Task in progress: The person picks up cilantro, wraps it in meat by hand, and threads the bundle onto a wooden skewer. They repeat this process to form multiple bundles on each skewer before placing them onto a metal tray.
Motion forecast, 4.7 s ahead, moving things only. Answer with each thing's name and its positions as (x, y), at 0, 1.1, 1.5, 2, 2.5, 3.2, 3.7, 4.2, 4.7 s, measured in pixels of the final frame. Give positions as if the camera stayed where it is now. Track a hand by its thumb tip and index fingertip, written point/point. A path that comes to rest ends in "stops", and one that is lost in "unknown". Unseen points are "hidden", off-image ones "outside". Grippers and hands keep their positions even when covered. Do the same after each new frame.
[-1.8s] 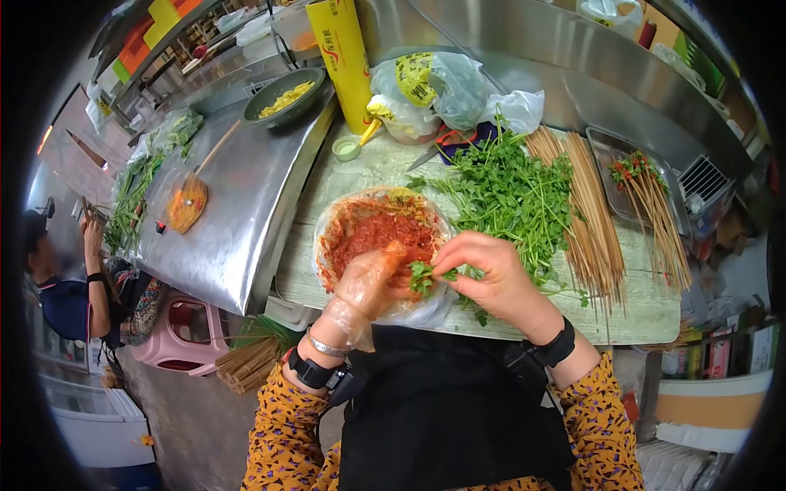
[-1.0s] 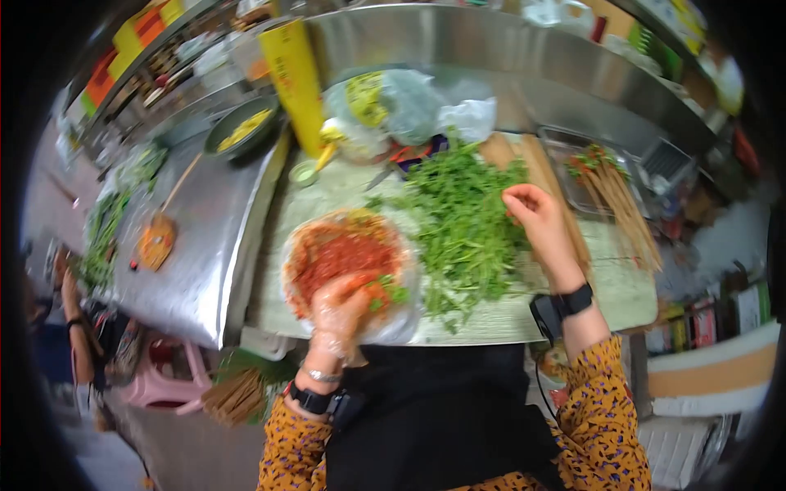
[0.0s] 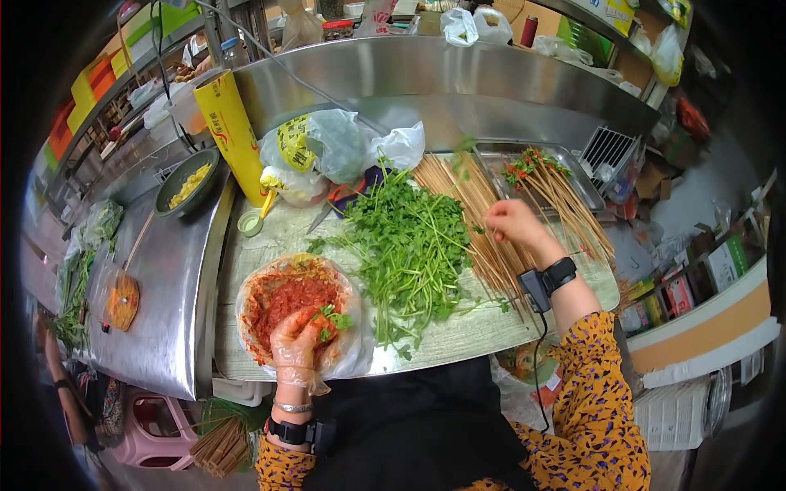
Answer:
cilantro sprig wrapped in red meat: (329, 322) (319, 308) (320, 312) (331, 337) (325, 337) (314, 312) (312, 310) (308, 310) (298, 305)
pair of wooden skewers: (491, 199) (439, 233) (438, 288) (424, 267) (441, 260) (455, 328) (449, 375) (440, 369) (430, 371)
left hand: (316, 324)/(316, 312) (308, 314)/(304, 300) (306, 320)/(303, 299) (318, 340)/(326, 322) (316, 334)/(318, 312) (293, 325)/(301, 303) (294, 321)/(295, 300) (295, 313)/(294, 297) (287, 307)/(284, 293)
right hand: (485, 221)/(488, 226) (416, 252)/(407, 260) (360, 324)/(350, 331) (397, 263)/(379, 280) (398, 265)/(384, 283) (389, 316)/(375, 325) (367, 343)/(354, 338) (340, 333)/(335, 326) (324, 330)/(318, 323)

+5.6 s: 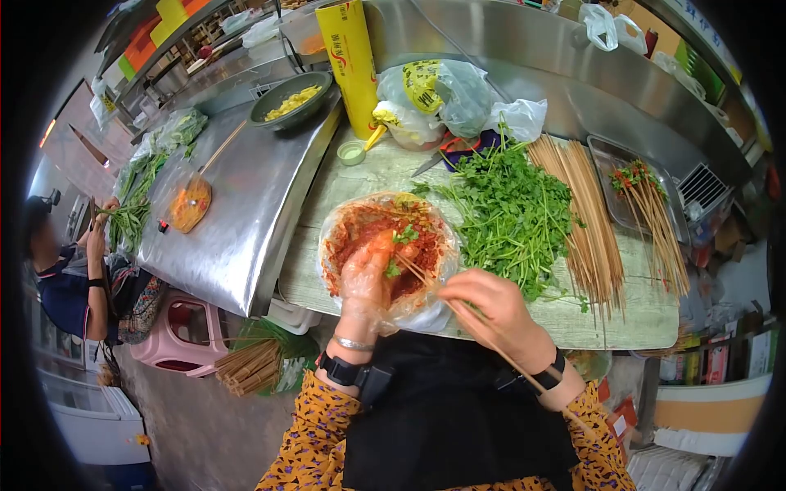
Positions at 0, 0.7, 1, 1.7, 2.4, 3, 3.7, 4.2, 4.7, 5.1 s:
cilantro sprig wrapped in red meat: (400, 250) (396, 245) (403, 246) (634, 179) hidden hidden hidden hidden hidden hidden
pair of wooden skewers: (497, 347) (493, 326) (515, 329) (658, 238) hidden hidden hidden hidden hidden hidden
cilantro sprig: hidden hidden hidden hidden hidden (563, 201) (549, 221) (528, 238) (494, 289) (473, 286)
left hand: (386, 246)/(392, 235) (382, 245)/(370, 221) (383, 244)/(371, 221) (374, 253)/(357, 226) (378, 257)/(370, 230) (379, 261)/(372, 229) (379, 259)/(373, 231) (378, 259)/(374, 236) (471, 299)/(472, 281) (449, 284)/(458, 269)
right hand: (454, 305)/(445, 291) (465, 313)/(456, 296) (468, 305)/(459, 283) (657, 212)/(652, 206) (541, 208)/(547, 209) (567, 212)/(563, 217) (562, 225)/(561, 229) (550, 227)/(531, 224) (504, 273)/(496, 269) (486, 281)/(483, 278)

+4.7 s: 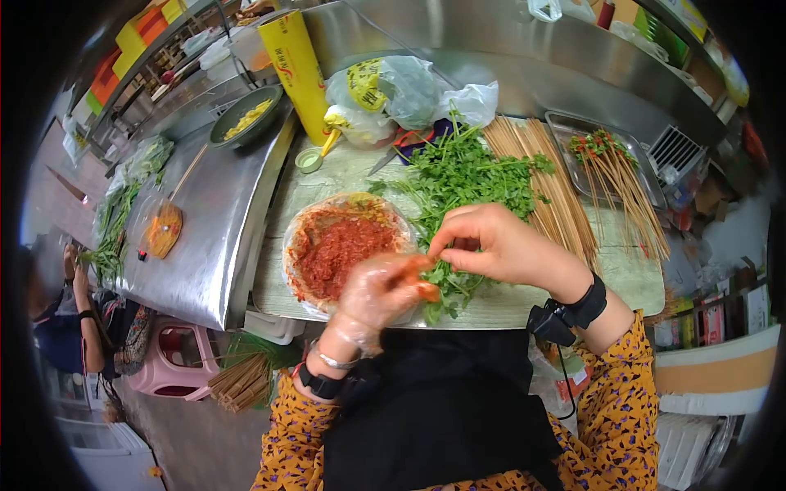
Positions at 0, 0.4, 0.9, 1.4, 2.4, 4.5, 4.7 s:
cilantro sprig: (440, 275) (423, 274) (411, 274) (454, 288) (458, 292) stops
left hand: (424, 287)/(424, 270) (400, 275)/(408, 259) (395, 286)/(392, 274) (302, 278)/(302, 266) (328, 288)/(334, 280) (320, 247)/(330, 244) (321, 245)/(333, 242)
right hand: (449, 258)/(440, 254) (433, 268)/(429, 265) (423, 273)/(416, 250) (472, 285)/(473, 279) (473, 292)/(475, 285) stops

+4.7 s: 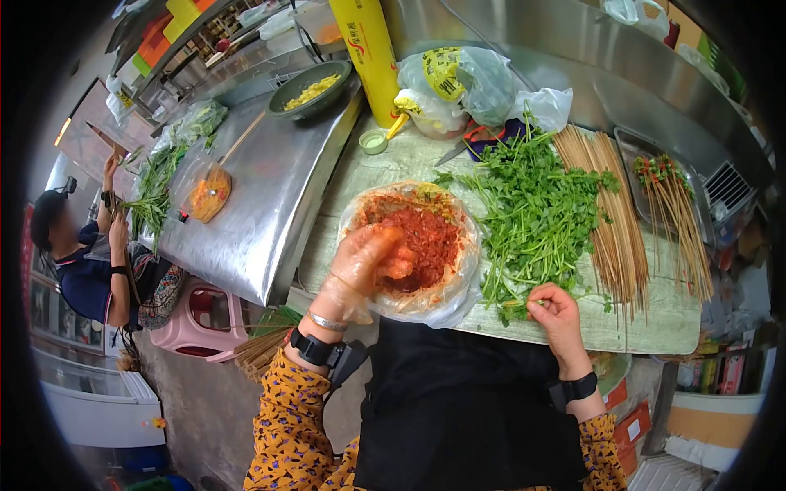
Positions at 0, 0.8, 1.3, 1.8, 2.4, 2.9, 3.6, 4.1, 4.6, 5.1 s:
cilantro sprig: (516, 306) (492, 288) (452, 265) (441, 241) (444, 241) (441, 242) (442, 226) (450, 252) (455, 258) (465, 257)
slice of red marinated meat: (395, 255) (410, 240) (446, 268) (431, 247) (431, 247) (427, 247) (433, 236) (441, 261) (448, 260) (457, 264)
pair of wooden skewers: hidden hidden hidden hidden hidden (638, 154) (575, 260) (576, 228) (597, 220) (603, 206)
left hand: (386, 233)/(398, 232) (410, 242)/(417, 242) (442, 269)/(453, 257) (419, 257)/(425, 238) (421, 260)/(426, 241) (421, 259)/(423, 241) (421, 242)/(423, 223) (434, 269)/(443, 244) (430, 256)/(444, 245) (437, 269)/(452, 256)
right hand: (531, 307)/(534, 300) (515, 288)/(515, 278) (468, 268)/(471, 260) (616, 212)/(621, 210) (601, 204)/(602, 201) (631, 169)/(637, 168) (504, 271)/(489, 276) (553, 213)/(531, 229) (548, 210)/(527, 234) (545, 211)/(529, 234)

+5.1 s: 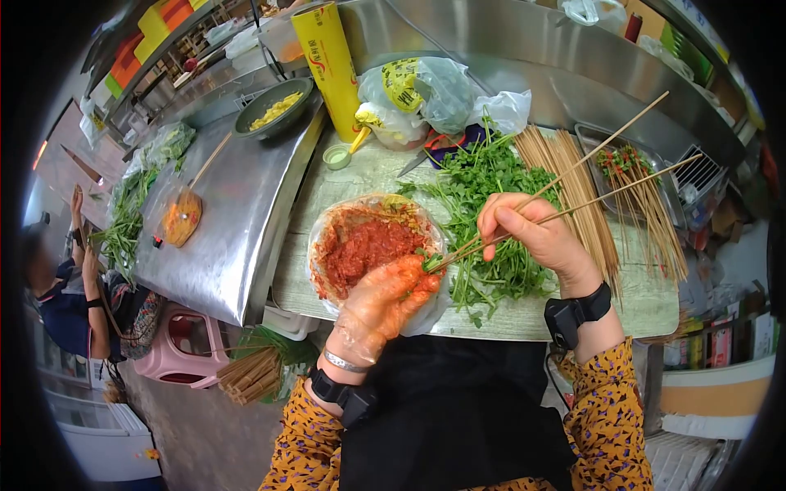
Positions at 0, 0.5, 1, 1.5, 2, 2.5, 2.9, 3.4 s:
cilantro sprig: (430, 263) (397, 230) (390, 226) (390, 228) (395, 230) (399, 230) stops
slice of red marinated meat: (422, 270) (403, 249) stops
pair of wooden skewers: (559, 200) (556, 266) (547, 280) (540, 283) (539, 287) (537, 292) (532, 305) (538, 344)
left hand: (403, 277)/(417, 263) (379, 251)/(385, 234) (373, 249)/(377, 232) (374, 249)/(381, 233) (381, 254)/(386, 235) (383, 254)/(386, 234) stops
right hand: (501, 211)/(489, 234) (524, 243)/(497, 257) (514, 254)/(485, 262) (510, 260)/(482, 266) (508, 263)/(481, 269) (508, 268)/(479, 272) (492, 271)/(468, 275) (458, 286)/(448, 281)

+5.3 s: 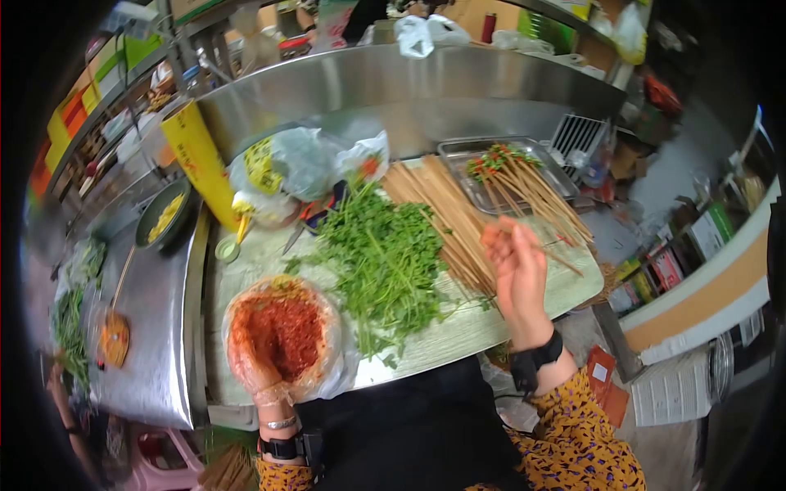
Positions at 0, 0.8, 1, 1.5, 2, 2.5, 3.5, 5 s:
cilantro sprig: hidden hidden (387, 256) (397, 217) (365, 249) (356, 279) (342, 329) (370, 340)
left hand: (245, 332)/(245, 313) (254, 339)/(251, 323) (254, 340)/(253, 324) (254, 340)/(255, 324) (255, 338)/(255, 323) (256, 340)/(256, 324) (339, 345)/(342, 336) (235, 356)/(234, 346)
right hand: (515, 230)/(499, 223) (444, 216)/(440, 219) (397, 264)/(404, 261) (413, 233)/(410, 231) (390, 259)/(384, 258) (380, 284)/(372, 281) (346, 326)/(345, 319) (386, 335)/(385, 328)

